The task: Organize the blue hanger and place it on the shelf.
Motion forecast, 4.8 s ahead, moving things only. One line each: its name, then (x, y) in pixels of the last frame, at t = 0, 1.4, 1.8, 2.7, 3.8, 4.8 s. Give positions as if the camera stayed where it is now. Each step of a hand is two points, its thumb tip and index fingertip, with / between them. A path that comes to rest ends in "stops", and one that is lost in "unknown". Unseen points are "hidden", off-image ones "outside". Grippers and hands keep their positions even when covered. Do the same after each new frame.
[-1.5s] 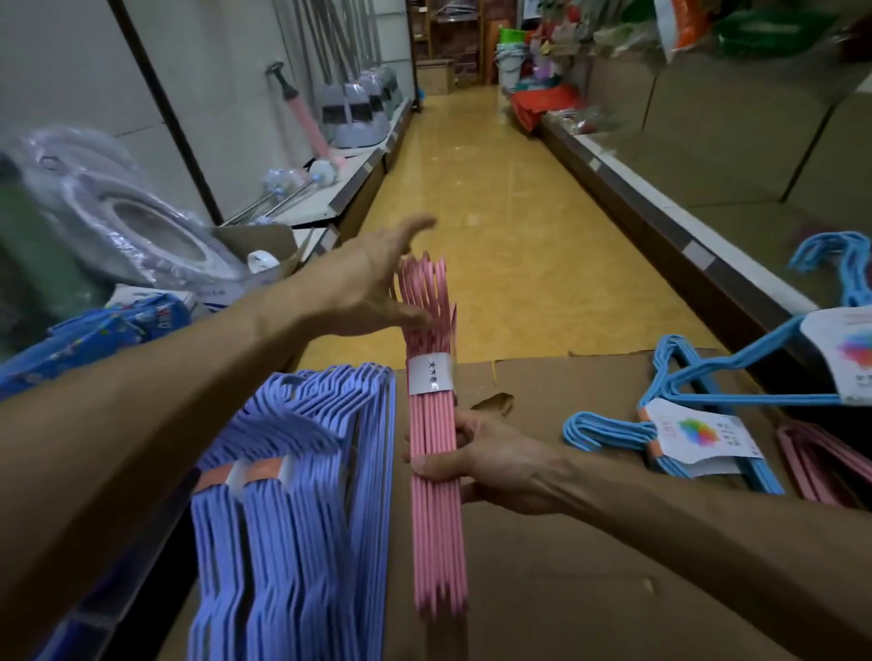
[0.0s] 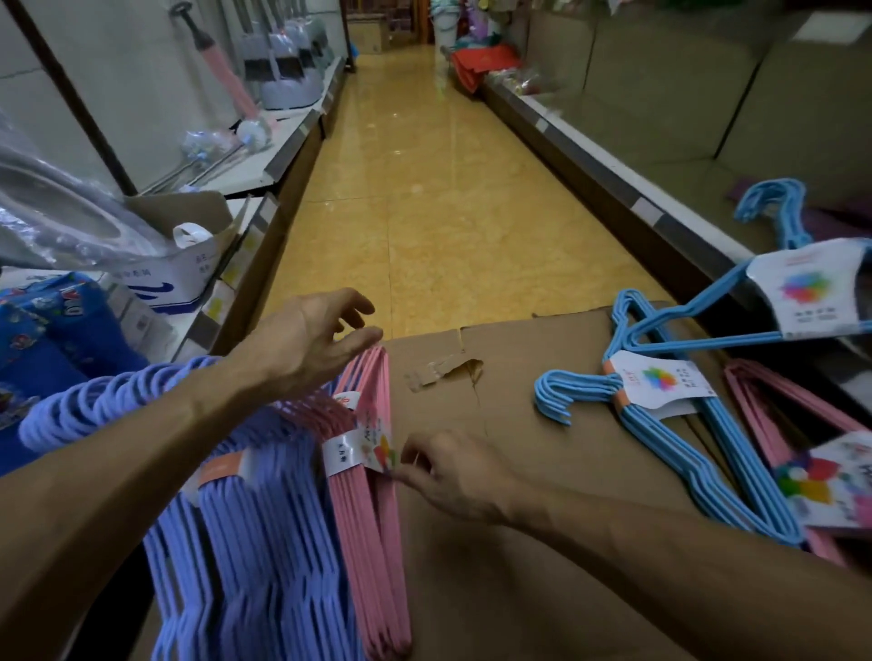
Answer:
bundle of pink hangers: (360, 477) hidden (356, 496) stops
bundle of pink hangers: (824, 477) outside outside (702, 425) (468, 409) (394, 475)
left hand: (383, 329)/(375, 307) outside (844, 326)/(854, 319) (811, 308)/(758, 340) (471, 273)/(455, 293) (390, 359)/(365, 333)
right hand: (388, 466)/(396, 464) outside outside (662, 408)/(672, 414) (452, 453)/(445, 417) (378, 513)/(375, 493)

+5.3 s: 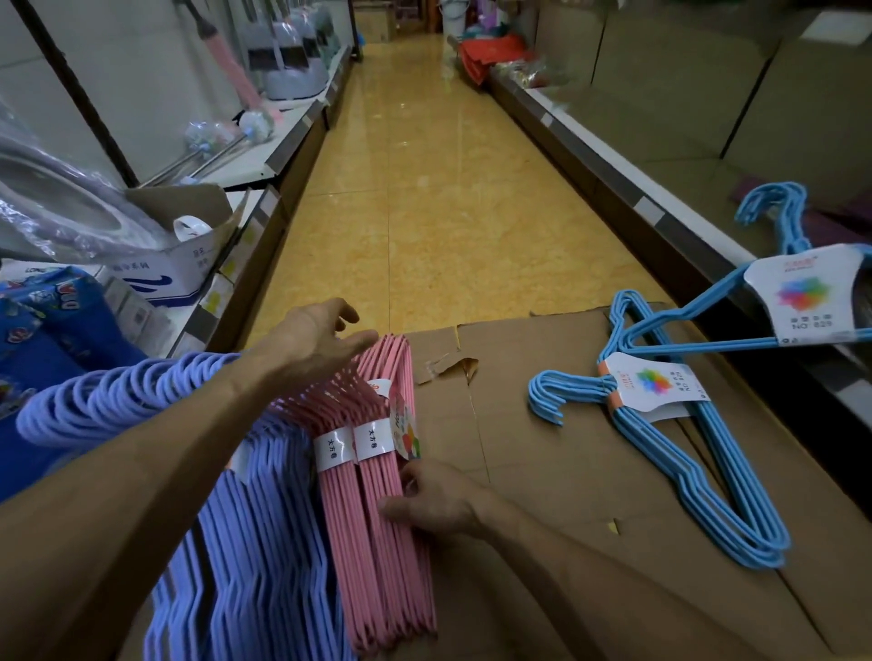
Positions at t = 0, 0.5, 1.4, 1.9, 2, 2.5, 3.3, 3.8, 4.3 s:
bundle of light blue hangers: (805, 294) (805, 294) (798, 295) (770, 302) (772, 302) (826, 266) (592, 312) (486, 355) (534, 322)
left hand: (380, 329)/(356, 314) (480, 205)/(476, 216) (814, 172)/(813, 165) (817, 239)/(819, 232) (806, 251)/(811, 244) (827, 223)/(834, 218) (703, 156)/(655, 174) (620, 103)/(569, 173) (609, 67)/(615, 106)
right hand: (379, 499)/(378, 488) (550, 383)/(543, 368) outside outside outside outside (724, 268)/(703, 243) (597, 374)/(602, 344) (614, 356)/(567, 360)

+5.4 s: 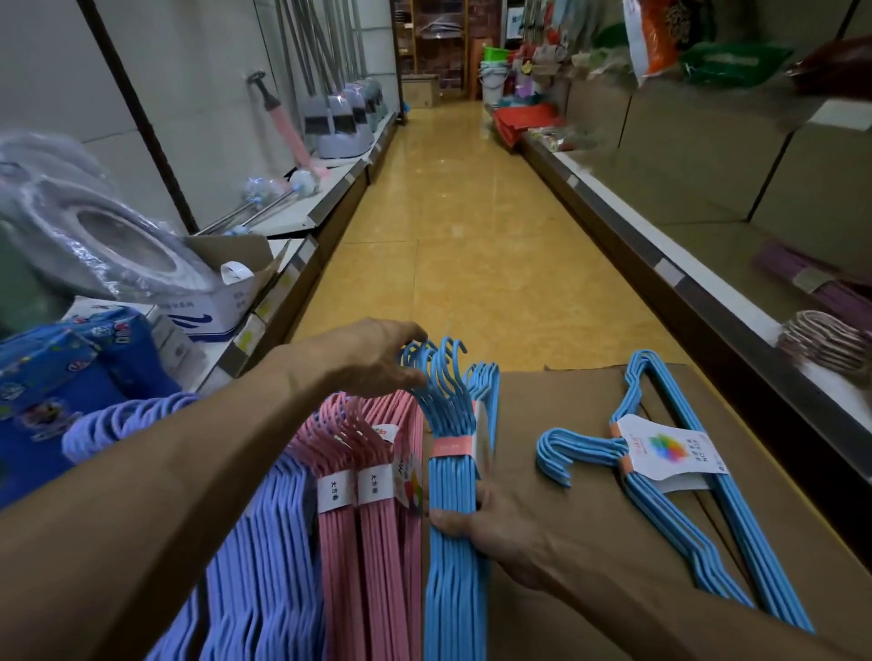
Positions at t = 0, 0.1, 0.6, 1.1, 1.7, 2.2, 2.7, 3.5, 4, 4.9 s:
bundle of light blue hangers: (456, 484) (446, 481) (422, 490) (426, 497) (424, 484) stops
bundle of light blue hangers: (669, 450) (669, 450) (669, 450) (669, 450) (669, 450) (669, 450) (671, 449) (698, 401) (733, 409) (661, 374)
left hand: (430, 375)/(428, 330) (421, 377)/(418, 330) (400, 390)/(406, 342) (409, 400)/(410, 354) (541, 350)/(538, 331) (701, 364)/(709, 363) (661, 379)/(668, 382) (612, 364)/(618, 342) (671, 393)/(750, 281) (638, 259)/(622, 227)
right hand: (428, 516)/(428, 503) (420, 511)/(419, 499) (399, 518)/(399, 509) (406, 528)/(411, 511) (628, 521)/(633, 519) (713, 521)/(723, 513) (671, 536)/(663, 499) (732, 449)/(738, 421) (790, 460)/(771, 435) (778, 351)/(777, 304)

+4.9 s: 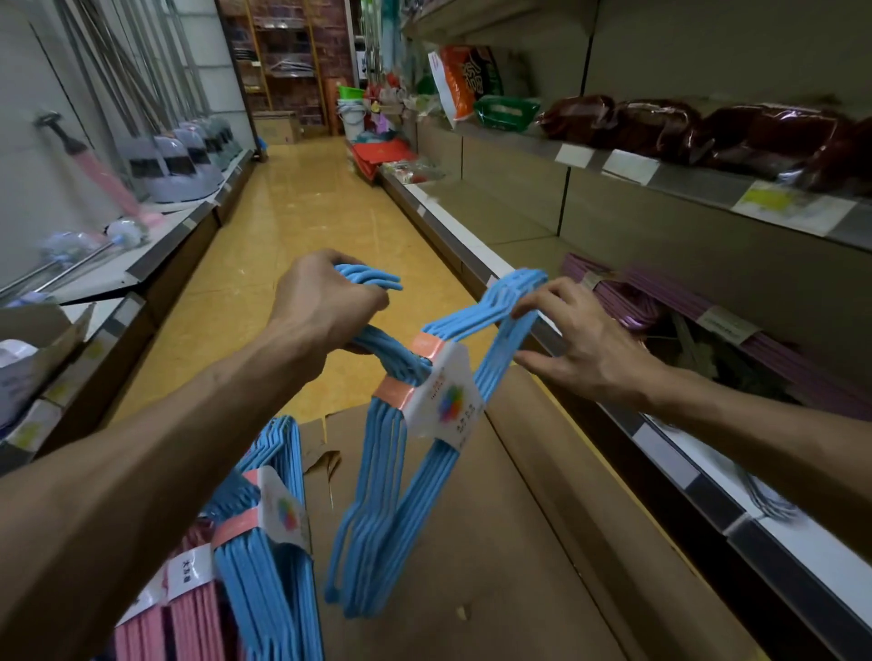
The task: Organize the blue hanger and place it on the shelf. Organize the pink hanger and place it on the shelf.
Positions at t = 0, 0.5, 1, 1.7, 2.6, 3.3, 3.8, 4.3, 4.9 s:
bundle of light blue hangers: (433, 393) (416, 340) (377, 459) (290, 536) (287, 541) (317, 518) stops
bundle of purple hangers: (728, 326) (728, 326) (728, 326) (728, 326) (728, 326) (728, 326) (728, 326) (732, 323) (757, 297)
left hand: (388, 295)/(373, 268) (317, 299)/(311, 292) (339, 339)/(321, 371) (283, 401)/(256, 405) (287, 392)/(270, 377) (541, 281)/(550, 270) (697, 299)/(704, 286) (710, 313)/(718, 303) (682, 313)/(687, 305)
right hand: (515, 356)/(513, 316) (421, 434)/(434, 426) (382, 525)/(383, 510) (272, 598)/(283, 575) (279, 598)/(306, 581) (585, 458)/(577, 449) (775, 373)/(818, 330) (777, 403)/(809, 331) (831, 384)/(860, 331)

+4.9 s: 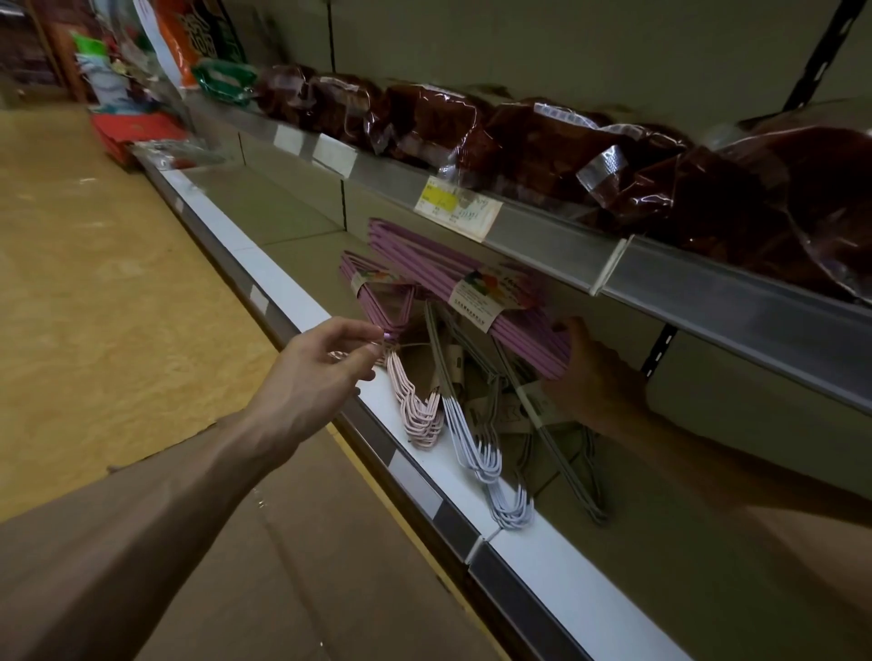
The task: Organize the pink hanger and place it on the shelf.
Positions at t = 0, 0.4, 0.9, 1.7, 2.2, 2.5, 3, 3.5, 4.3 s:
bundle of purple hangers: (484, 296) (426, 297) (235, 359) (8, 449) (93, 437) (79, 474) (55, 551) (20, 655) outside
left hand: (375, 339)/(384, 327) (345, 328)/(328, 333) (74, 253)/(64, 290) outside outside outside outside outside outside
right hand: (542, 378)/(557, 323) (493, 387)/(502, 329) (327, 478)/(328, 399) (4, 593)/(77, 598) (93, 562)/(121, 567) (38, 581)/(83, 589) outside outside outside

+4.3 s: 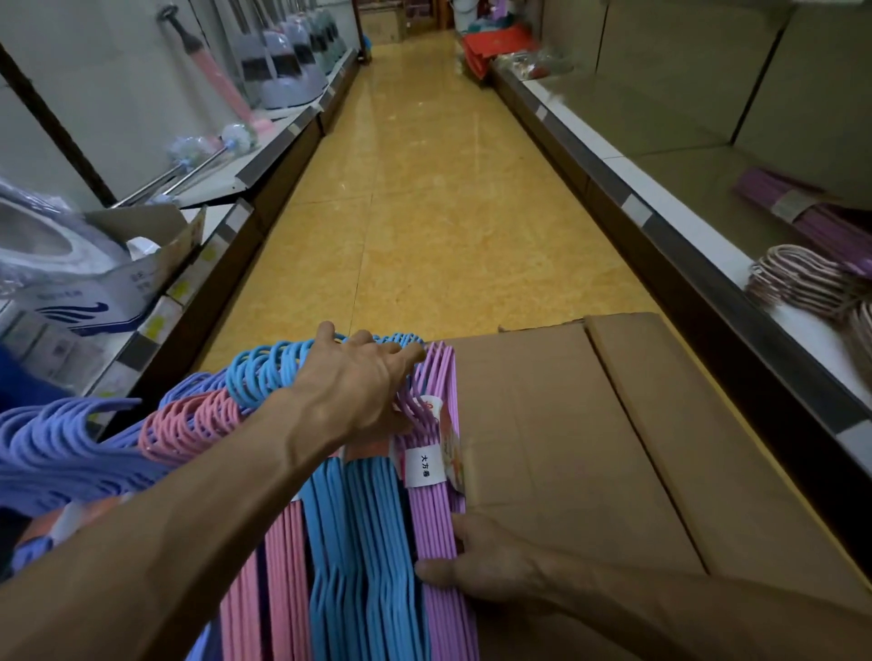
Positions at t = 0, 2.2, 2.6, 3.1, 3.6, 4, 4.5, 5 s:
bundle of purple hangers: (433, 491) (423, 469) stops
bundle of purple hangers: (801, 210) (836, 200) (739, 168) (562, 248) (514, 247) (550, 239) (557, 307) (554, 395)
left hand: (424, 421)/(422, 351) (827, 246)/(832, 227) (727, 220)/(697, 221) (587, 200)/(579, 227) (539, 229)/(498, 235) (564, 215)/(585, 221) (587, 274)/(591, 296) (521, 272)/(484, 264)
right hand: (412, 561)/(409, 537) outside outside (783, 329)/(761, 341) (763, 350)/(700, 314) (762, 172)/(673, 242) (725, 210)/(688, 249) (661, 281)/(651, 307)

